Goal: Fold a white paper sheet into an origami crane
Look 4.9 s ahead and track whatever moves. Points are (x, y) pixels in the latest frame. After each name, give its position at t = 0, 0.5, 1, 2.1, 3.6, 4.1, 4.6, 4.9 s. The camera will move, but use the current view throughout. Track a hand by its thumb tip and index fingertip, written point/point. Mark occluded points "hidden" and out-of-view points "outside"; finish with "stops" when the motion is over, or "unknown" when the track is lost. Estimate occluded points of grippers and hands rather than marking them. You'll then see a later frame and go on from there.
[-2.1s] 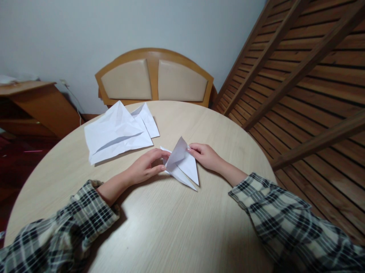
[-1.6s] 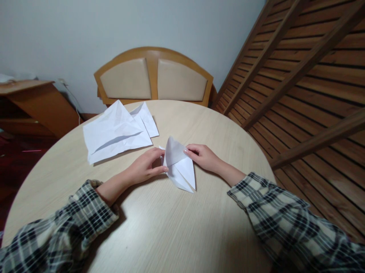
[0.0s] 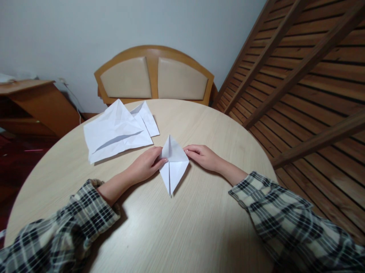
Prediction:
left hand: (167, 159)/(162, 161) (166, 160)/(159, 162) (166, 160)/(159, 162) (167, 161)/(159, 162) (164, 159)/(165, 137) (167, 160)/(168, 154) (167, 160)/(169, 156) (168, 161)/(171, 156)
right hand: (184, 153)/(180, 157) (184, 160)/(179, 161) (184, 162)/(180, 163) (177, 161)/(179, 161) (178, 162)/(182, 162) (178, 161)/(175, 155) (177, 161)/(171, 155) (176, 161)/(171, 155)

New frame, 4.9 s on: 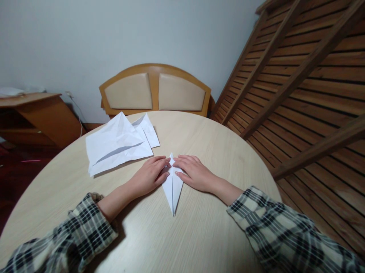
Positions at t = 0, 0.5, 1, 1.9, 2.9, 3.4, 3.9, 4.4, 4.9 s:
white folded origami paper: (172, 181) (174, 184) (174, 185) (174, 183) (175, 173) stops
left hand: (168, 173)/(170, 168) (169, 175)/(172, 170) (169, 176)/(172, 168) (174, 207)/(175, 167) (170, 189)/(170, 178) (169, 185)/(173, 175) (174, 185)/(170, 181) (171, 180)/(172, 179) (168, 178)/(171, 177)
right hand: (176, 173)/(171, 167) (175, 173)/(172, 167) (174, 175)/(172, 168) (177, 204)/(171, 166) (182, 186)/(184, 173) (183, 180)/(181, 179) (181, 180)/(182, 180) (181, 176)/(183, 177) (181, 175)/(187, 176)

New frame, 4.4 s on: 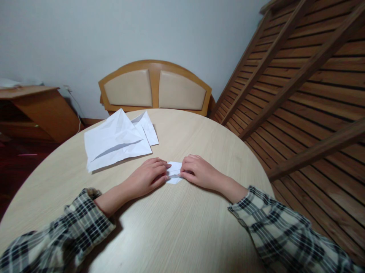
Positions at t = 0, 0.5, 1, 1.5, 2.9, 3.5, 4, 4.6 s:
left hand: (169, 178)/(170, 177) (166, 176)/(169, 175) (163, 177)/(173, 175) (159, 177)/(172, 176) (164, 177)/(173, 174) (175, 181)/(171, 175) (168, 181)/(175, 173) (165, 178)/(173, 177)
right hand: (179, 174)/(181, 176) (179, 173)/(185, 174) (180, 174)/(183, 173) (180, 174)/(183, 174) (188, 167)/(179, 172) (188, 169)/(179, 174) (186, 169)/(179, 174) (182, 175)/(177, 176)

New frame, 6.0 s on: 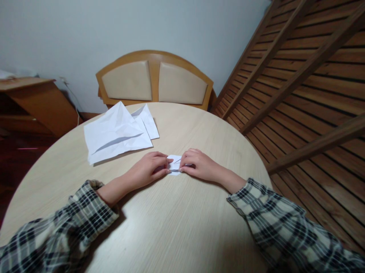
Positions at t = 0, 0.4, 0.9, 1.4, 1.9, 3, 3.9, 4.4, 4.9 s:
white folded origami paper: (175, 165) (175, 165) (176, 165) (176, 165) (176, 165) (181, 173) (181, 174) (177, 170) (178, 169)
left hand: (169, 170)/(170, 170) (167, 169)/(170, 167) (166, 170)/(174, 170) (166, 170)/(174, 172) (168, 171)/(174, 172) (168, 173)/(176, 174) (172, 184)/(177, 176) (172, 179)/(175, 172) (173, 177)/(175, 173)
right hand: (179, 169)/(180, 170) (181, 165)/(182, 167) (182, 164)/(181, 166) (184, 165)/(180, 168) (182, 165)/(180, 166) (181, 164)/(180, 163) (180, 168)/(177, 166) (183, 180)/(180, 175) (181, 181)/(179, 174)

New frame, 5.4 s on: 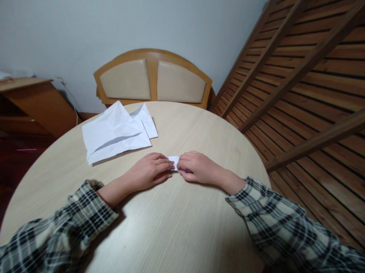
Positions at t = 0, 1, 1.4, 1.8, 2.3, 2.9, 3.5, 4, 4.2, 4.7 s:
left hand: (171, 176)/(175, 169) (166, 164)/(169, 162) (168, 167)/(168, 156) (167, 165)/(169, 156) (167, 164)/(170, 155) (165, 167)/(174, 166) (167, 169)/(178, 165) (167, 168)/(176, 165) (167, 167)/(175, 164) (167, 168)/(173, 165)
right hand: (180, 170)/(180, 173) (181, 163)/(178, 165) (179, 161)/(180, 165) (179, 162)/(176, 163) (179, 169)/(177, 165) (180, 163)/(188, 169) (183, 159)/(187, 157) (185, 163)/(178, 166) (182, 164)/(178, 166) (181, 169)/(180, 168)

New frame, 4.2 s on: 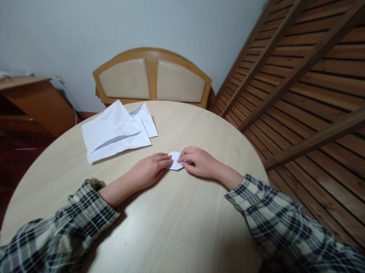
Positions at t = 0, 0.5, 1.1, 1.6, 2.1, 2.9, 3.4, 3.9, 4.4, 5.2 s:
white folded origami paper: (175, 161) (175, 161) (174, 161) (175, 161) (175, 162) (177, 162) (178, 164) (178, 163) (179, 164) (180, 167)
left hand: (167, 166)/(175, 163) (167, 167)/(173, 164) (169, 169)/(170, 164) (167, 166)/(170, 163) (166, 167)/(171, 163) (167, 169)/(175, 168) (169, 171)/(178, 171) stops
right hand: (182, 163)/(177, 165) (181, 168)/(180, 167) (180, 168)/(180, 169) (180, 166)/(182, 167) (183, 164)/(182, 166) (183, 161)/(179, 159) (182, 161)/(176, 158) (182, 162)/(177, 158) (184, 160)/(179, 159) (188, 162)/(177, 164)

